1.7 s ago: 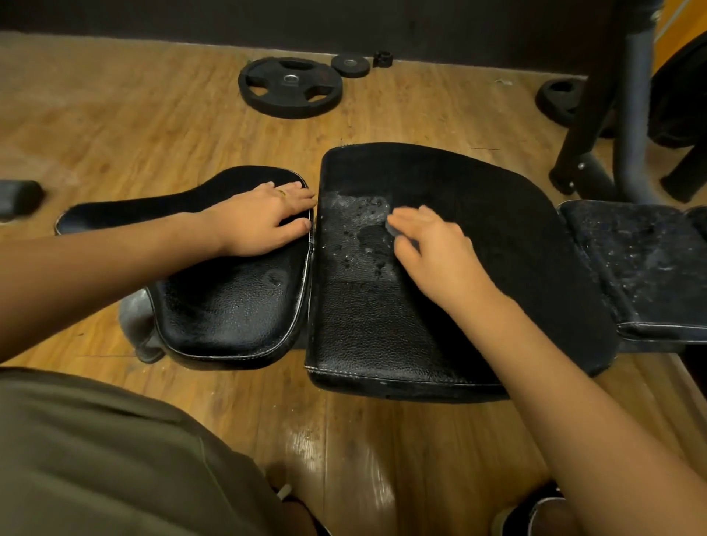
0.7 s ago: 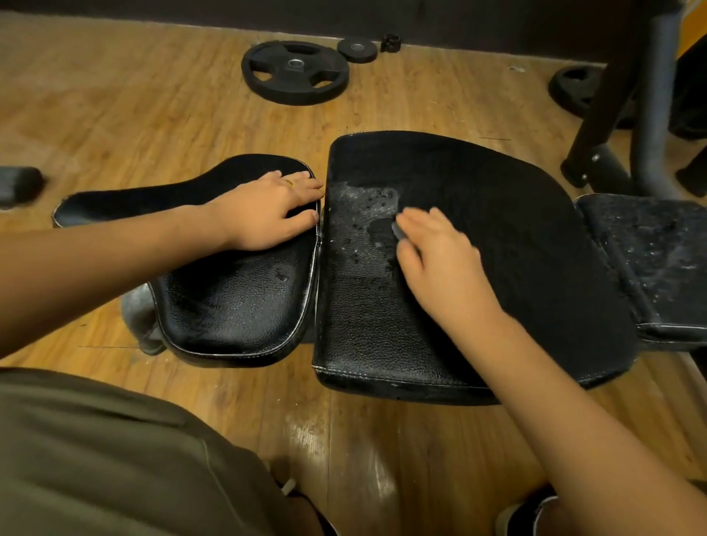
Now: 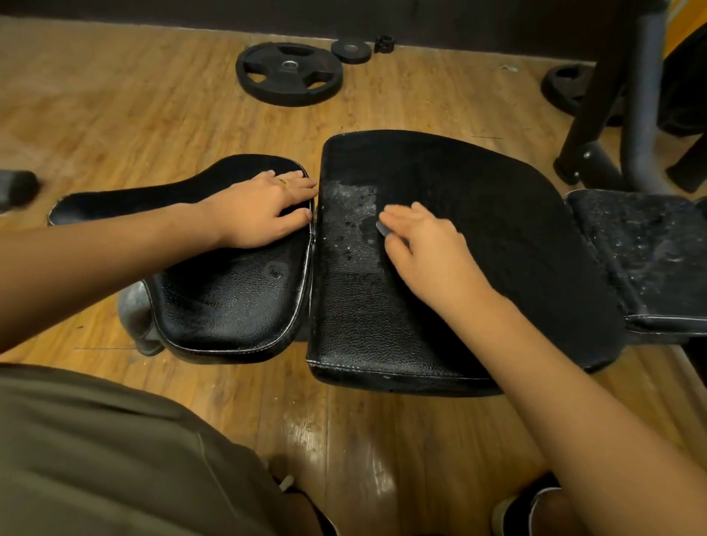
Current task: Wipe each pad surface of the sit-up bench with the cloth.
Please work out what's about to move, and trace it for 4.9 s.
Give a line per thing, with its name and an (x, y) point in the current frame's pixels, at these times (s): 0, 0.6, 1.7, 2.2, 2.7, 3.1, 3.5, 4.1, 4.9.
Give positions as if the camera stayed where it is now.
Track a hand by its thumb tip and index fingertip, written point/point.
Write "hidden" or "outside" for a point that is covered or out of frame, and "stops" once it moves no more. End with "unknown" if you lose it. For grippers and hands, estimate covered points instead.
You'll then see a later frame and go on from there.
small blue-gray cloth: (383, 228) (380, 265) (368, 253) (359, 177) (346, 210) (334, 271) (313, 185) (311, 251) (425, 359)
left hand: (311, 213)/(321, 188) (308, 212)/(322, 183) (310, 211)/(324, 182) (290, 194)/(280, 164) (290, 194)/(280, 165) (289, 194)/(279, 165) (289, 194)/(280, 167) (282, 206)/(277, 174) (320, 237)/(310, 199)
right hand: (394, 236)/(383, 227) (387, 272)/(371, 250) (364, 254)/(360, 223) (363, 186)/(361, 179) (348, 221)/(343, 201) (336, 278)/(321, 241) (320, 189)/(316, 190) (321, 248)/(314, 251) (417, 385)/(403, 354)

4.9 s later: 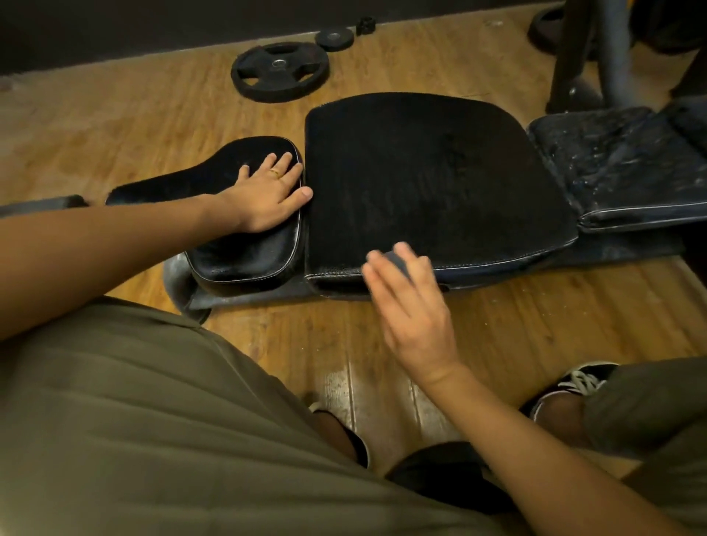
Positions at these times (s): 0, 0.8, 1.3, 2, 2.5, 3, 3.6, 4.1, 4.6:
small blue-gray cloth: (395, 263) (450, 259) (539, 243) (574, 234) (702, 78) (683, 98) (659, 120) (642, 106) (659, 127)
left hand: (307, 189)/(297, 163) (365, 189)/(365, 157) (395, 211)/(392, 173) (406, 203)/(408, 163) (538, 139)/(520, 115) (529, 148)/(514, 122) stops
right hand: (394, 286)/(376, 259) (441, 279)/(447, 244) (519, 257)/(552, 238) (572, 234)/(585, 220) (693, 108)/(679, 91) (696, 106)/(683, 97) (668, 128)/(655, 119) (649, 113)/(636, 104) (667, 138)/(655, 125)

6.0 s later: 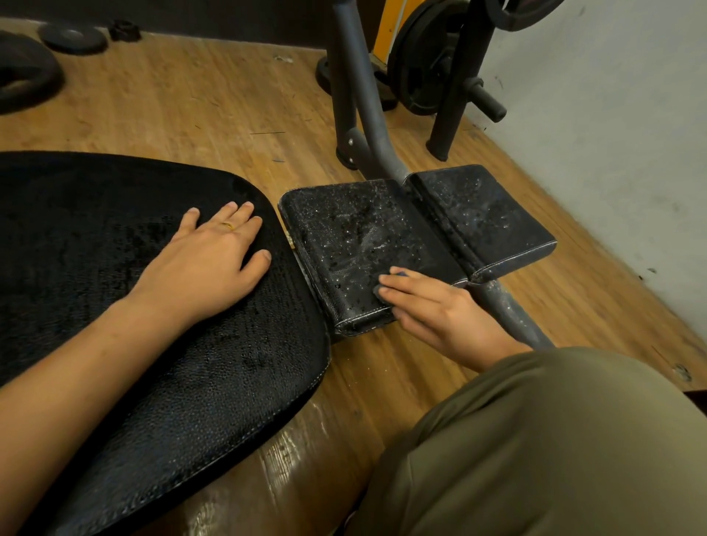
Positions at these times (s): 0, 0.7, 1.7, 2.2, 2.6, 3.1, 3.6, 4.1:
small blue-gray cloth: (383, 291) (349, 306) (305, 272) (290, 245) (293, 246) (281, 196) (287, 197) (328, 184)
right hand: (399, 308)/(386, 284) (364, 322)/(348, 301) (315, 288)/(302, 271) (299, 255)/(288, 240) (300, 258)/(288, 233) (282, 198)/(272, 194) (301, 198)/(287, 188) (340, 191)/(329, 179)

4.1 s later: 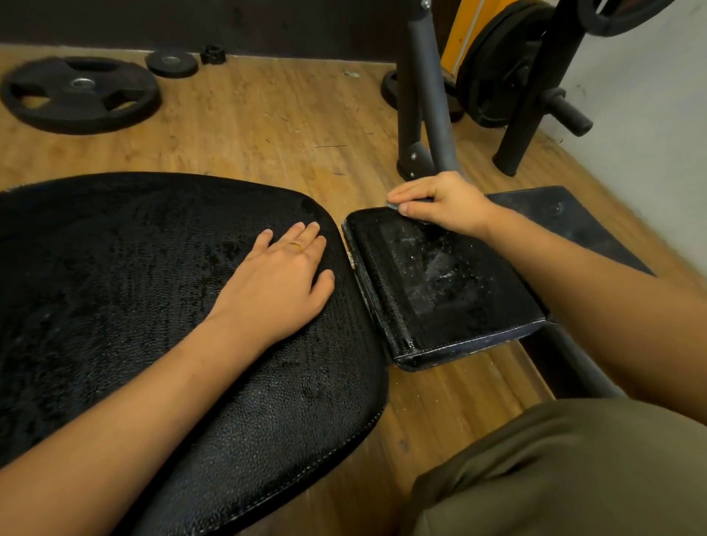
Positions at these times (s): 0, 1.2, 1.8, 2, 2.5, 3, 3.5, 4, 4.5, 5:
small blue-gray cloth: (394, 206) (460, 211) (468, 228) (458, 217) (476, 246) (501, 291) (436, 317) (398, 314) (486, 272) (484, 276)
right hand: (406, 213)/(395, 200) (466, 226)/(458, 205) (478, 247)/(467, 229) (467, 231)/(456, 214) (485, 265)/(475, 244) (508, 306)/(499, 285) (450, 335)/(435, 312) (416, 332)/(400, 308) (494, 287)/(485, 268) (494, 295)/(483, 271)

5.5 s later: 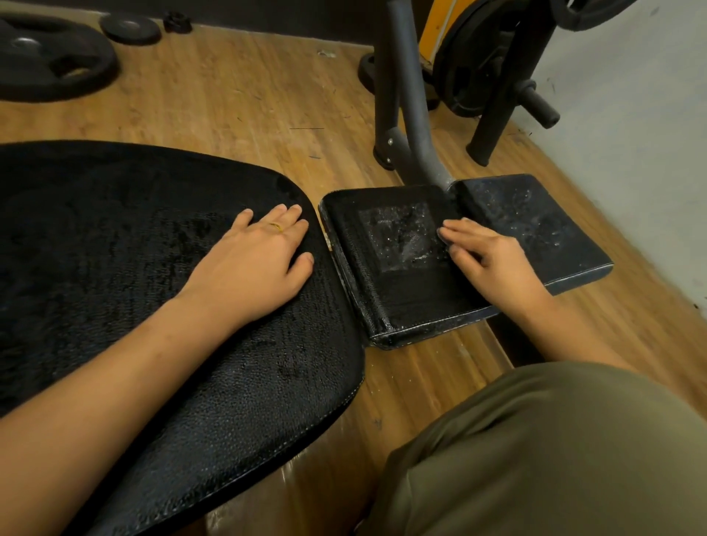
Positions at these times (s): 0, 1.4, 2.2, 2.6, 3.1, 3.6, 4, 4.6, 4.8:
small blue-gray cloth: (444, 236) (445, 253) (444, 249) (431, 224) (439, 261) (408, 197) (442, 268) (420, 232) (436, 263)
right hand: (451, 249)/(441, 228) (454, 266)/(443, 245) (452, 262)/(440, 240) (439, 241)/(429, 224) (446, 273)/(433, 251) (414, 208)/(406, 193) (450, 285)/(437, 260) (425, 242)/(412, 220) (445, 278)/(430, 255)

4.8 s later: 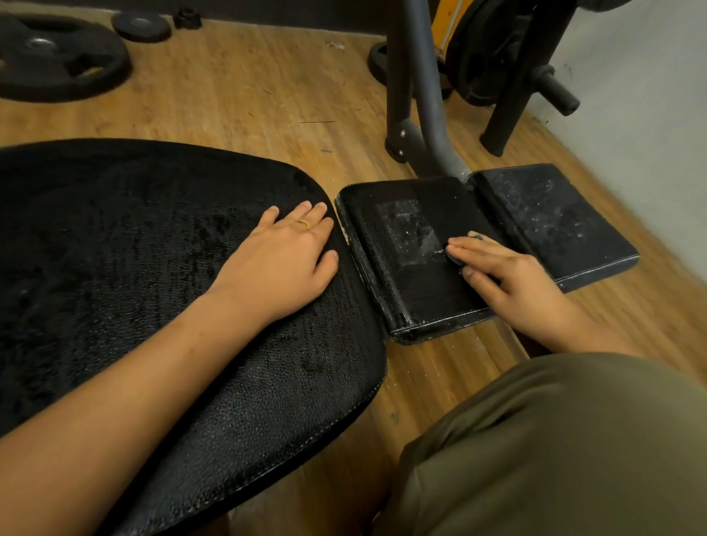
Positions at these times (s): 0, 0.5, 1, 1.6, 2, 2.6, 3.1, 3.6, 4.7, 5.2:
small blue-gray cloth: (456, 256) (436, 225) (412, 197) (435, 246) (416, 206) (408, 199) (436, 265) (406, 213) (424, 274) (390, 212)
right hand: (466, 272)/(450, 249) (442, 237)/(431, 215) (421, 211)/(411, 195) (444, 262)/(432, 241) (421, 215)/(410, 196) (416, 215)/(406, 197) (443, 279)/(429, 257) (412, 220)/(401, 202) (432, 287)/(415, 264) (395, 221)/(382, 203)

